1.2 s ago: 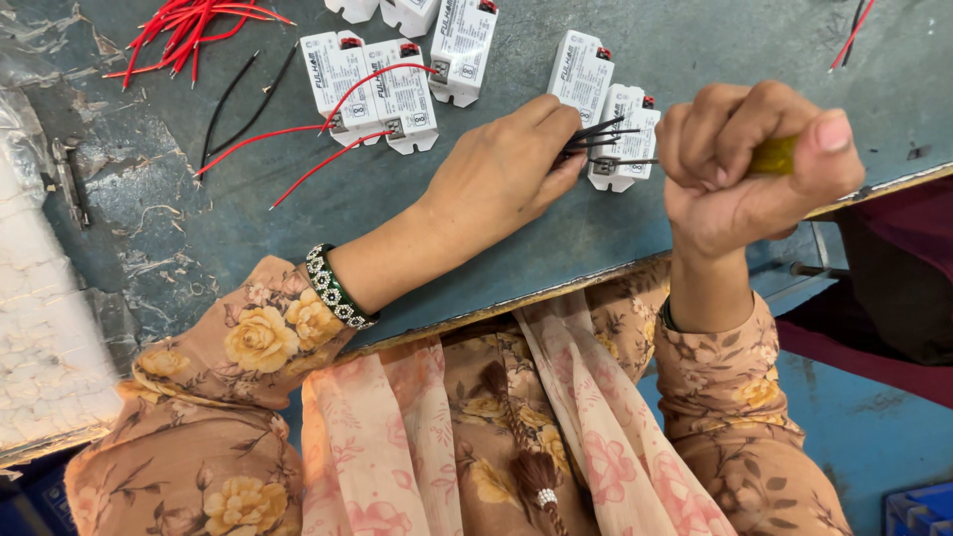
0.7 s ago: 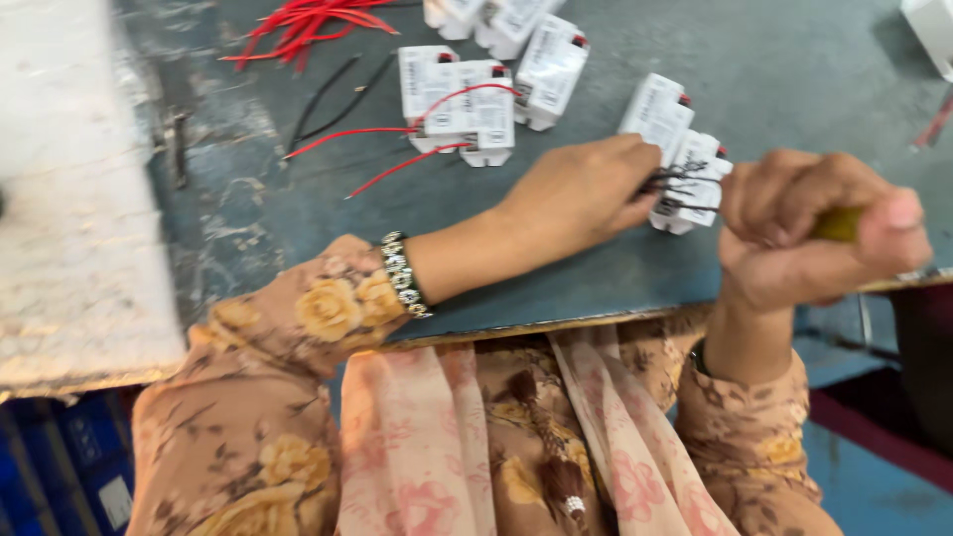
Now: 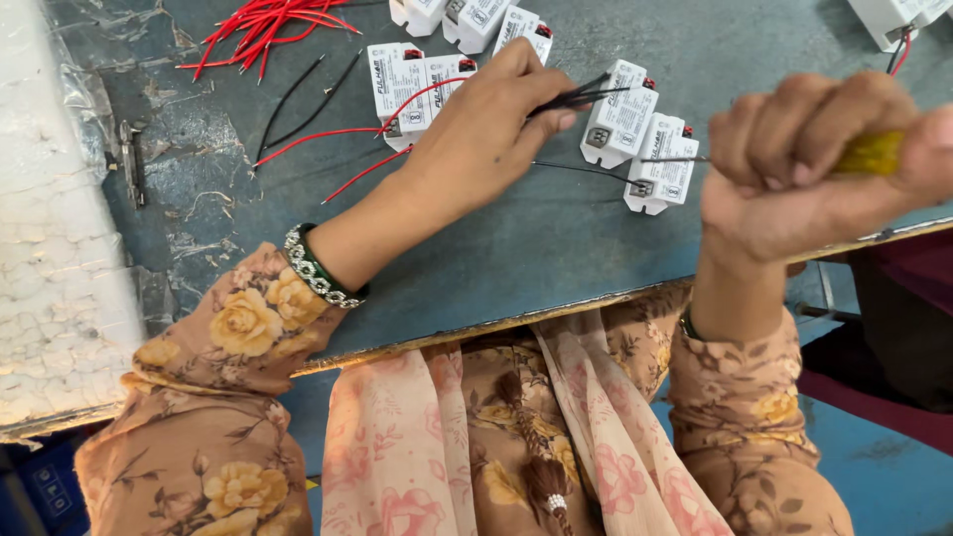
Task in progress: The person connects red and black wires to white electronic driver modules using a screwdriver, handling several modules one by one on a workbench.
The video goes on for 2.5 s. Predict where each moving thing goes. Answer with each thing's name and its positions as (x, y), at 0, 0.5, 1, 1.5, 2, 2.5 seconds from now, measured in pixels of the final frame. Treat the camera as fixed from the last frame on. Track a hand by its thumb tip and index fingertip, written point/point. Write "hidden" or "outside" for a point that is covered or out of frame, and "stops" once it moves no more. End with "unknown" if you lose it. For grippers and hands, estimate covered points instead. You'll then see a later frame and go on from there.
yellow-handled screwdriver: (812, 155) (751, 122) (729, 123) (706, 140) (731, 133) (769, 147)
small bunch of black wires: (566, 98) (567, 110) (578, 116) (583, 118) (584, 114) (587, 91)
left hand: (571, 120)/(569, 101) (572, 131)/(557, 108) (581, 137)/(564, 112) (581, 140)/(567, 112) (589, 137)/(574, 114) (579, 101)/(572, 96)
right hand: outside/(809, 181) (896, 77)/(767, 143) (871, 80)/(746, 143) (817, 96)/(704, 162) (867, 100)/(734, 149) outside/(821, 156)

